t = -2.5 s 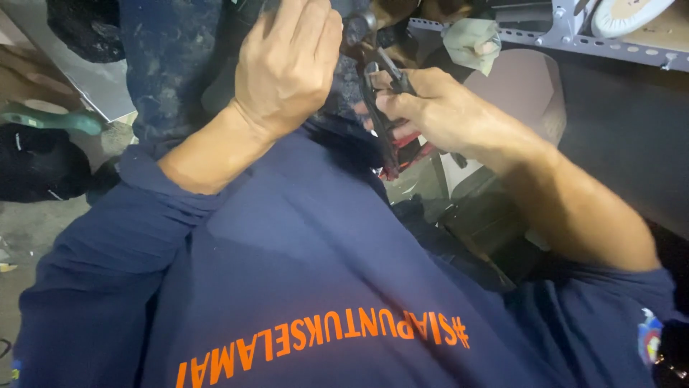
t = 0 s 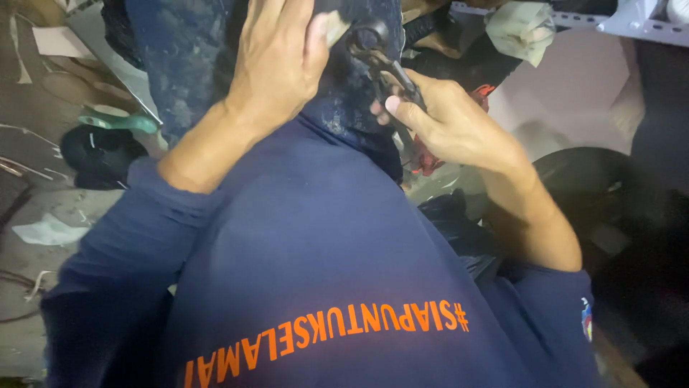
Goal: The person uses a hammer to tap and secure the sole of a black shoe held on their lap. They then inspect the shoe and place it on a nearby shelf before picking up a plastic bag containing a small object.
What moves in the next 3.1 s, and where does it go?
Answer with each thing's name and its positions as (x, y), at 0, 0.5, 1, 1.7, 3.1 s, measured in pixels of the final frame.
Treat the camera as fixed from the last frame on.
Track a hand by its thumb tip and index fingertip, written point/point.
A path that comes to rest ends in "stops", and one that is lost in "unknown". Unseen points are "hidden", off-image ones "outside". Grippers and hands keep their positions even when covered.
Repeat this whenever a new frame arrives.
black shoe on a wooden last: hidden (306, 36) (309, 40) (309, 51) (319, 50)
metal pincers: (390, 73) (380, 65) (423, 76) (398, 93) (387, 99)
right hand: (387, 99)/(381, 108) (399, 92)/(414, 97) (427, 96)/(424, 85) (410, 120)/(425, 140) (399, 123)/(390, 92)

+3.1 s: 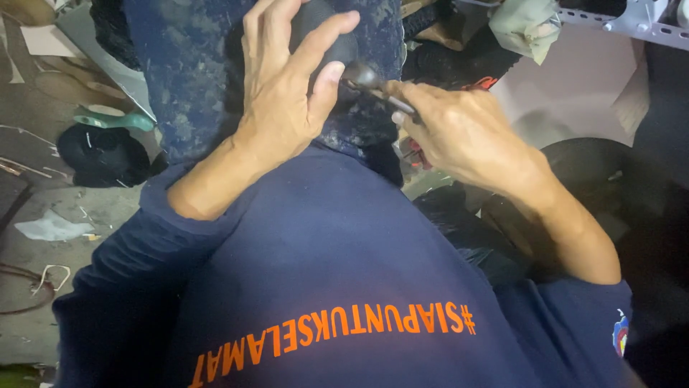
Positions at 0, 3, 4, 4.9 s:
black shoe on a wooden last: (318, 43) outside outside hidden
metal pincers: (388, 93) (365, 136) (430, 95) (401, 102)
left hand: (333, 61)/(349, 17) (330, 3)/outside outside unknown
right hand: (400, 118)/(391, 85) outside (419, 122)/(391, 104) (391, 120)/(390, 113)

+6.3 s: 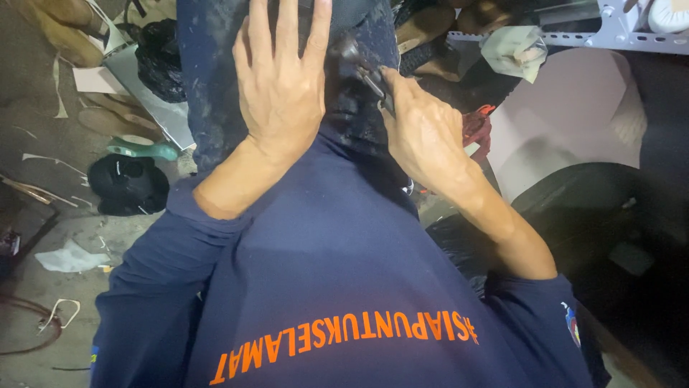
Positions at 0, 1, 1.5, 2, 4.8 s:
metal pincers: (370, 78) (371, 72) (375, 73) (397, 69) (375, 132)
left hand: (304, 41)/outside (310, 61)/outside (319, 47)/outside (311, 40)/(320, 8) (319, 51)/outside
right hand: (383, 111)/(387, 73) (379, 94)/(387, 89) (393, 103)/(399, 77) (419, 105)/(424, 68) unknown

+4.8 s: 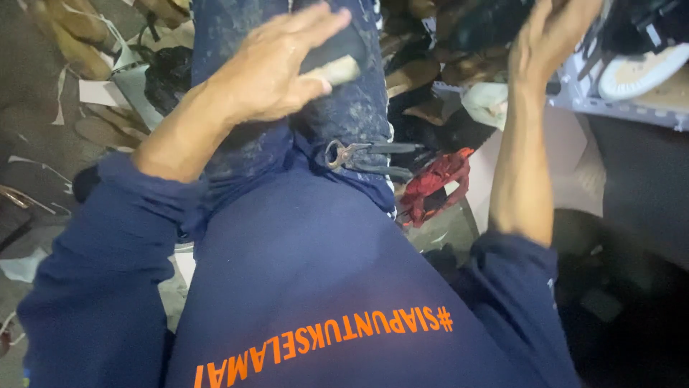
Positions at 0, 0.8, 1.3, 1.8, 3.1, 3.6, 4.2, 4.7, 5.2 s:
black shoe on a wooden last: (328, 56) (309, 67) (322, 61) (327, 72) (255, 63) (274, 69) (271, 71) (278, 78) (268, 79)
metal pincers: (366, 157) (366, 157) (366, 157) (366, 157) (308, 123) (333, 123) (326, 126) (324, 154) (321, 129)
hammer with flat metal head and wooden handle: hidden (374, 91) (563, 11) outside (579, 23) stops
left hand: (323, 81)/(343, 7) (344, 69)/(359, 3) (338, 71)/outside (333, 119)/(316, 6) (247, 98)/(251, 37) (264, 100)/(275, 55) (266, 92)/(265, 52) (265, 105)/(267, 62) (262, 124)/(268, 77)

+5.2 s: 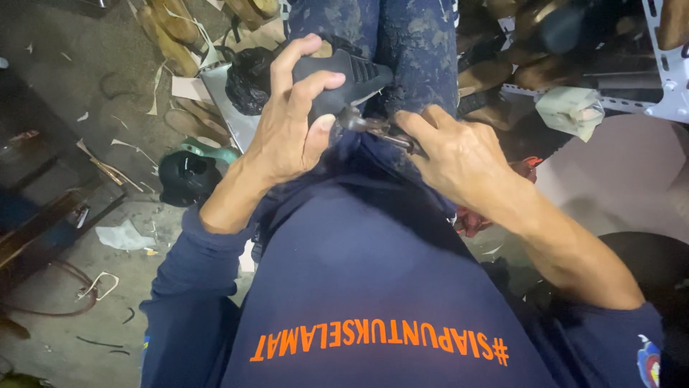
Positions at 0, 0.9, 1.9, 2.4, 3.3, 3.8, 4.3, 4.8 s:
black shoe on a wooden last: (339, 78) (342, 75) (335, 79) (341, 78) (338, 57) (325, 60) (341, 75) (337, 78)
metal pincers: (382, 129) (369, 130) (354, 142) (361, 133) (313, 111) (398, 73) (369, 145) (364, 138)
left hand: (329, 119)/(339, 76) (326, 108)/(330, 75) (320, 106)/(325, 78) (315, 102)/(316, 73) (323, 99)/(309, 54) (298, 90)/(301, 58) (324, 120)/(328, 87) (312, 113)/(321, 77)
right hand: (408, 151)/(403, 118) (381, 155)/(378, 136) (359, 156)/(368, 145) (367, 153)/(369, 150) (331, 72)/(323, 73) (384, 108)/(388, 85) (375, 171)/(372, 154) (374, 148)/(378, 126)

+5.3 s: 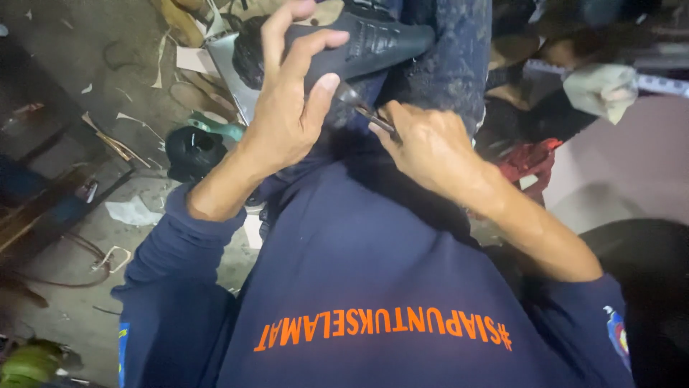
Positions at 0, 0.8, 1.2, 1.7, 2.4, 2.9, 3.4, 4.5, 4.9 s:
black shoe on a wooden last: (355, 45) (361, 63) (360, 57) (362, 66) (363, 62) (364, 66) (357, 56) (364, 70) (356, 58)
metal pincers: (370, 114) (384, 129) (373, 125) (374, 137) (381, 125) (383, 134) (373, 114) (379, 133) (371, 120)
left hand: (332, 78)/(343, 40) (336, 103)/(341, 72) (330, 94)/(334, 57) (339, 103)/(342, 68) (339, 94)/(336, 58) (341, 108)/(343, 69) (339, 81)/(344, 44) (337, 102)/(340, 61) (334, 84)/(332, 46)
right hand: (376, 131)/(398, 130) (393, 149)/(406, 163) (376, 140)/(382, 125) (376, 150)/(380, 139) (387, 147)/(387, 127) (385, 155)/(392, 145) (373, 129)/(391, 134) (378, 146)/(389, 154) (376, 135)/(392, 134)

